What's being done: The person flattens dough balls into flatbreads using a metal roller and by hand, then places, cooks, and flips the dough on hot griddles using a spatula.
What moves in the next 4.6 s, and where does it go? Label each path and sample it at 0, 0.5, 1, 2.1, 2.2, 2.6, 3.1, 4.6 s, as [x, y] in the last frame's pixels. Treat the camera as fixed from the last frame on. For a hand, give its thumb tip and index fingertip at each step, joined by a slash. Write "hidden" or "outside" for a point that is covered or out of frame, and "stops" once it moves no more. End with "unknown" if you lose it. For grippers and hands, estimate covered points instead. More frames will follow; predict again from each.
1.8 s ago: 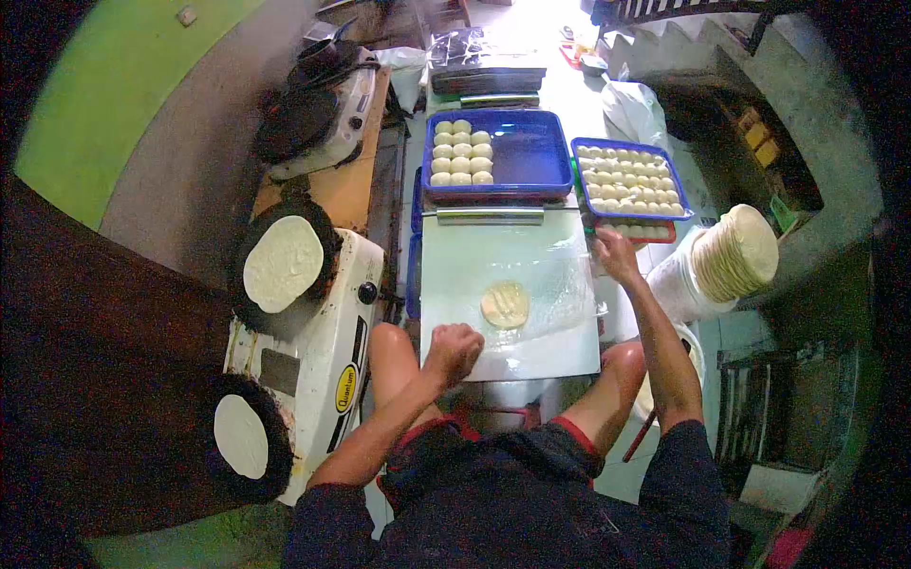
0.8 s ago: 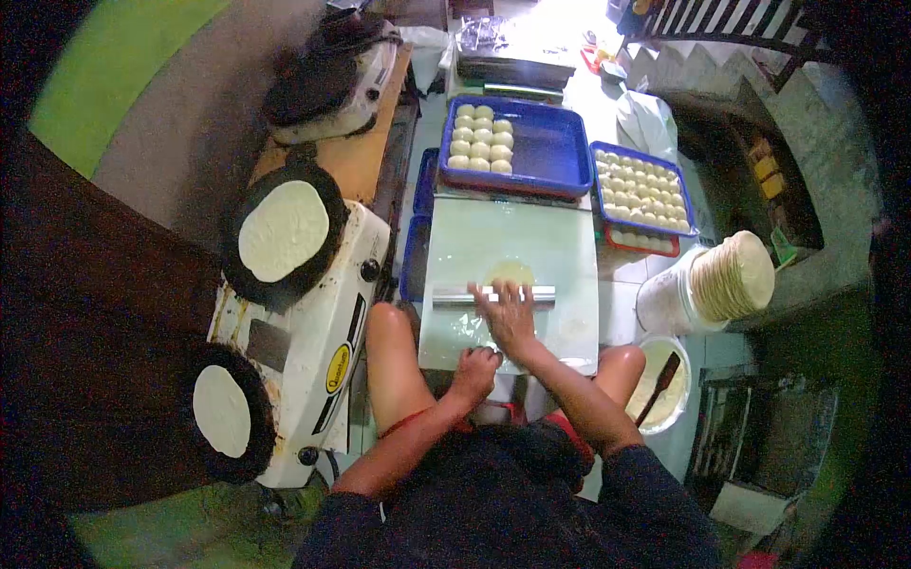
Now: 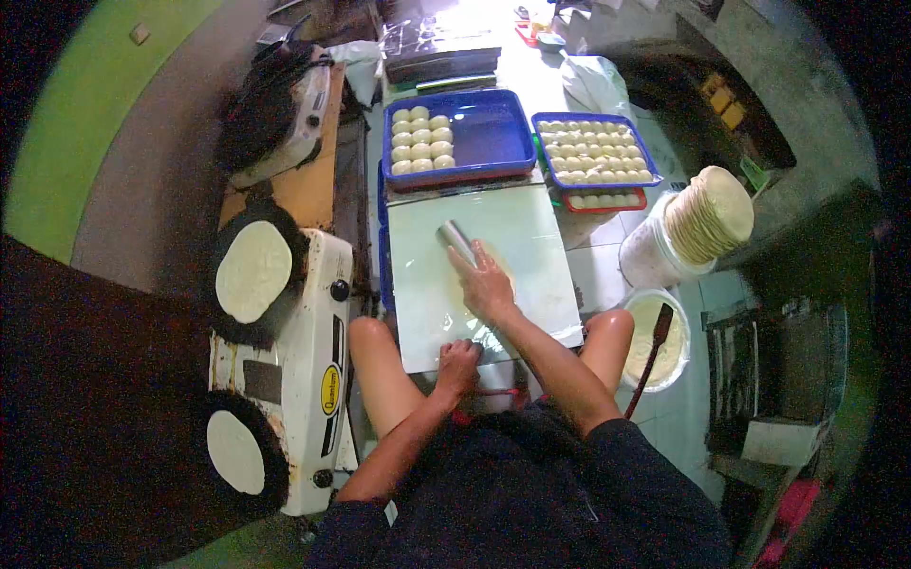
metal rolling pin: [474, 263] [472, 262] [484, 275] [465, 197] stops
long dark spatula: [651, 360] [651, 360] [651, 360] [651, 360] [651, 360] [672, 337] [258, 328] [312, 237]
left hand: [472, 361]/[477, 354] [471, 367]/[476, 354] [470, 364]/[477, 352] [498, 266]/[492, 235] [492, 260]/[485, 229] [491, 312]/[479, 277] [416, 341]/[396, 311] [241, 287]/[242, 255]
right hand: [467, 278]/[457, 252] [461, 260]/[460, 226] [460, 294]/[451, 282] [642, 310]/[668, 288] [640, 366]/[673, 358] [652, 390]/[665, 380] [370, 325]/[343, 311] [379, 234]/[360, 225]

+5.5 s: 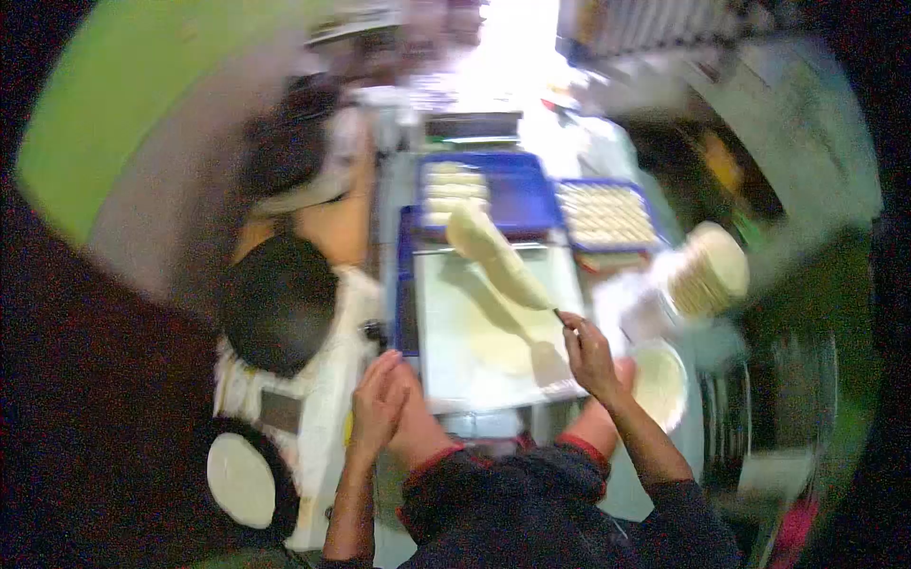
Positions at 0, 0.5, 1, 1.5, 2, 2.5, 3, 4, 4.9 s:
long dark spatula: [538, 299] [703, 411] [673, 408] [657, 407] [656, 370] stops
clear plastic sheet: [495, 327] [495, 327] [495, 327] [507, 326] [503, 260] [490, 219] stops
round dough flatbread: [510, 336] [510, 336] [510, 336] [510, 336] [510, 336] [511, 330] [512, 331] [234, 260] [274, 295]
round dough flatbread: [495, 256] [679, 384] [658, 389] [657, 379] stops
left hand: [406, 383]/[395, 357] [565, 394]/[572, 375] [534, 403]/[537, 386] [512, 392]/[517, 376] [509, 189]/[506, 179] [491, 290]/[488, 274] [491, 293]/[488, 299] [234, 289]/[233, 283] [272, 335]/[264, 307]
right hand: [566, 335]/[561, 317] [671, 437]/[674, 429] [647, 442]/[656, 437] [638, 441]/[640, 442] [580, 306]/[578, 304] [505, 284]/[501, 279] [533, 292]/[515, 292] [279, 259]/[265, 250] [303, 327]/[295, 313]

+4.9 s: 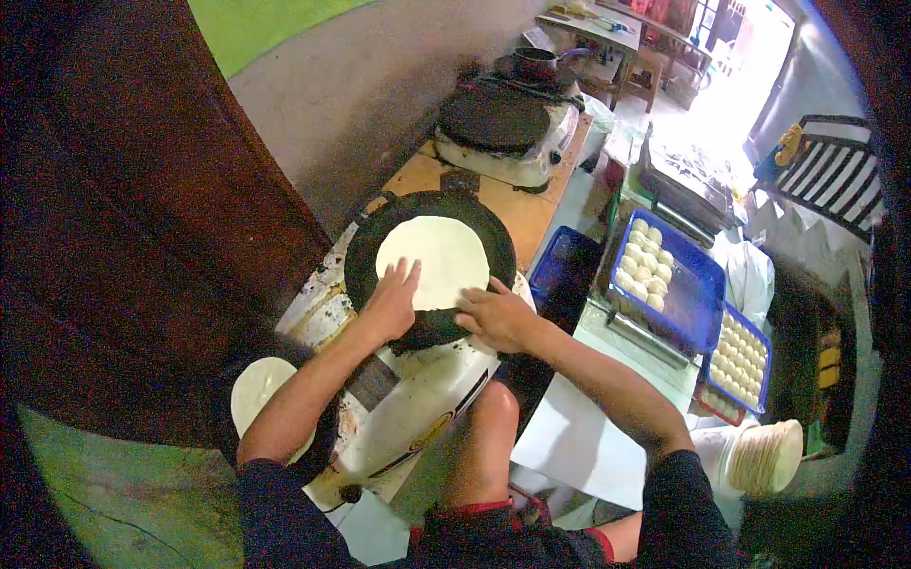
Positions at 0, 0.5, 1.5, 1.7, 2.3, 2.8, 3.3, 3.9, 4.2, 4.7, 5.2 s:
metal rolling pin: [648, 341] [648, 341] [648, 341] [648, 341] [648, 341] [648, 341] [648, 341] [623, 396] [617, 408] [618, 407] [624, 400]
clear plastic sheet: [658, 306] [658, 306] [658, 306] [658, 306] [667, 331] [659, 369] [611, 413] stops
pale dough piece: [665, 257] [665, 257] [661, 257] [675, 247] [619, 412] stops
left hand: [409, 303]/[416, 269] [567, 361]/[569, 340] [593, 392]/[590, 357] [598, 391]/[596, 377] [701, 328]/[696, 315] [675, 389]/[670, 380] [572, 470]/[577, 464] [563, 481]/[574, 477] stops
right hand: [458, 323]/[453, 301] [606, 365]/[590, 360] [655, 256]/[665, 257] [666, 248]/[679, 244] [602, 414]/[619, 383] [593, 435]/[619, 406] [685, 380]/[693, 358] [610, 411]/[619, 388] [604, 420]/[613, 397] [613, 415]/[624, 393] [632, 396]/[635, 390]

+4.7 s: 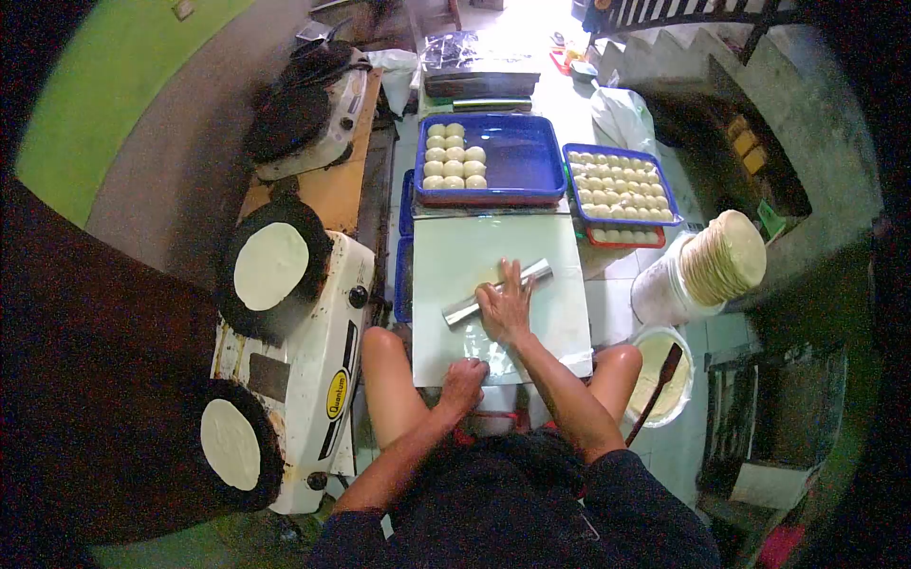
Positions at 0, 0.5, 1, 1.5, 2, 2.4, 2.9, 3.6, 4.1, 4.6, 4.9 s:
metal rolling pin: [497, 292] [500, 282] [501, 294] [500, 282] [494, 232] [496, 222] stops
long dark spatula: [656, 391] [656, 391] [656, 391] [656, 391] [656, 391] [656, 391] [588, 332] [216, 469] [213, 485] [227, 460] [313, 401]
round dough flatbread: [229, 444] [229, 444] [229, 444] [229, 444] [229, 444] [229, 444] [229, 444] [229, 444] [229, 444] [226, 449] [294, 354]
left hand: [476, 383]/[482, 374] [478, 387]/[483, 372] [475, 384]/[481, 374] [476, 385]/[482, 379] [504, 330]/[504, 303] [518, 294]/[512, 263] [433, 369]/[406, 340] [356, 448]/[345, 434] [292, 470]/[297, 460] [232, 476]/[224, 466] [291, 421]/[283, 405]
right hand: [483, 300]/[479, 275] [487, 274]/[492, 267] [477, 310]/[467, 285] [506, 301]/[491, 271] [520, 237]/[529, 210] [638, 408]/[671, 406] [614, 385]/[621, 369] [260, 439]/[248, 438] [292, 439]/[276, 437] [265, 443]/[249, 439] [391, 403]/[368, 387]

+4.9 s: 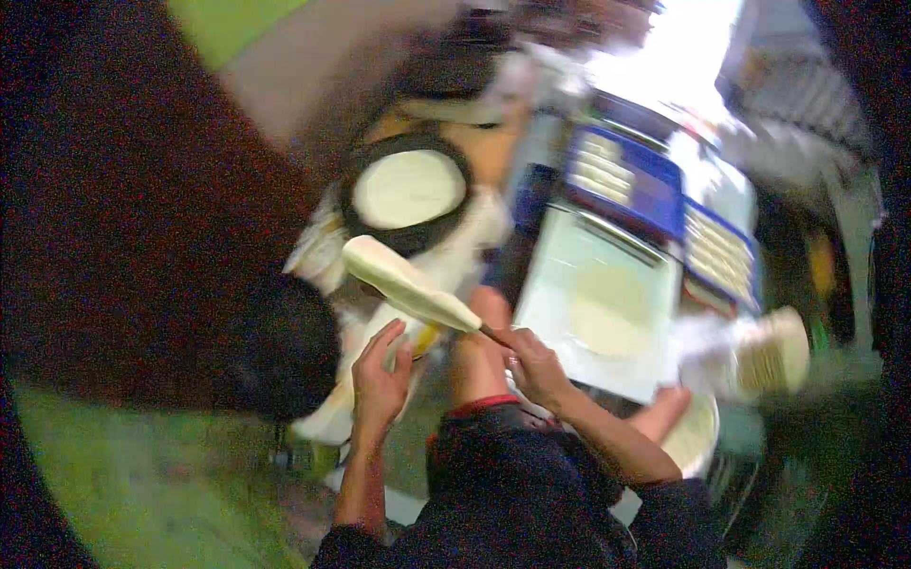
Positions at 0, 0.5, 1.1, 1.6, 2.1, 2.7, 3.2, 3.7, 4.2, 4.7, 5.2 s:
long dark spatula: [477, 326] [716, 456] [688, 453] [700, 427] stops
clear plastic sheet: [602, 306] [602, 306] [602, 306] [605, 309] [641, 205] [621, 205] stops
round dough flatbread: [408, 284] [713, 433] [691, 430] [696, 421] stops
pale dough piece: [609, 310] [609, 310] [609, 310] [609, 310] [609, 310] [608, 313] [590, 330] [241, 317] [277, 353] stops
left hand: [409, 345]/[402, 327] [654, 391]/[658, 381] [613, 379]/[617, 368] [591, 336]/[593, 327] [666, 180]/[671, 166] [591, 285]/[594, 279] [573, 316]/[569, 334] [217, 329]/[232, 339] [282, 371]/[275, 366] [355, 332]/[336, 311] [539, 190]/[530, 181]
right hand: [512, 359]/[500, 337] [697, 480]/[702, 475] [659, 478]/[666, 477] [676, 473]/[686, 477] [630, 274]/[628, 273] [626, 294]/[614, 280] [610, 319]/[579, 294] [268, 311]/[245, 291] [294, 366]/[284, 345] [475, 257]/[479, 256] [487, 258]/[488, 260]

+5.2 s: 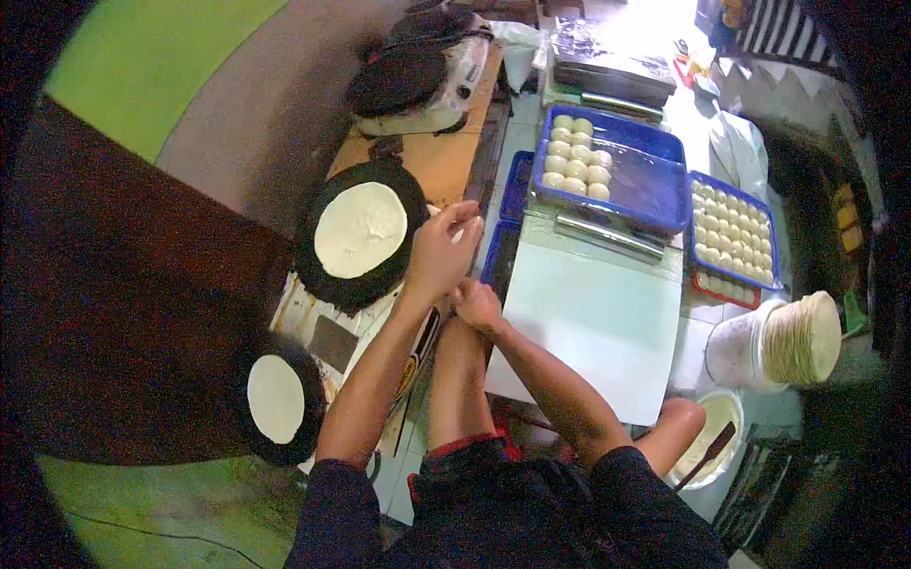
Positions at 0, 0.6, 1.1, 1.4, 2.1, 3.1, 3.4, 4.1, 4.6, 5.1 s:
metal rolling pin: [609, 239] [609, 239] [609, 239] [609, 239] [609, 239] [609, 239] [597, 262] [596, 300] [606, 322] [596, 312]
clear plastic sheet: [612, 199] [612, 200] [599, 240] [596, 289] [627, 210] [608, 329] [598, 325] stops
pale dough piece: [601, 159] [601, 159] [601, 159] [599, 158] [592, 324] [600, 330] stops
left hand: [478, 221]/[471, 208] [533, 189]/[513, 183] [503, 259]/[506, 284] [536, 276]/[508, 250] [595, 206]/[585, 195] [564, 389]/[568, 383] [559, 399]/[562, 393] [552, 402]/[558, 401] stops
right hand: [454, 288]/[458, 287] [456, 298]/[461, 294] [647, 215]/[645, 218] [594, 162]/[605, 162] [585, 318]/[585, 295] [677, 274]/[679, 252] [589, 278]/[587, 246] [580, 309]/[585, 284] [585, 325]/[590, 304] [590, 301]/[602, 281]

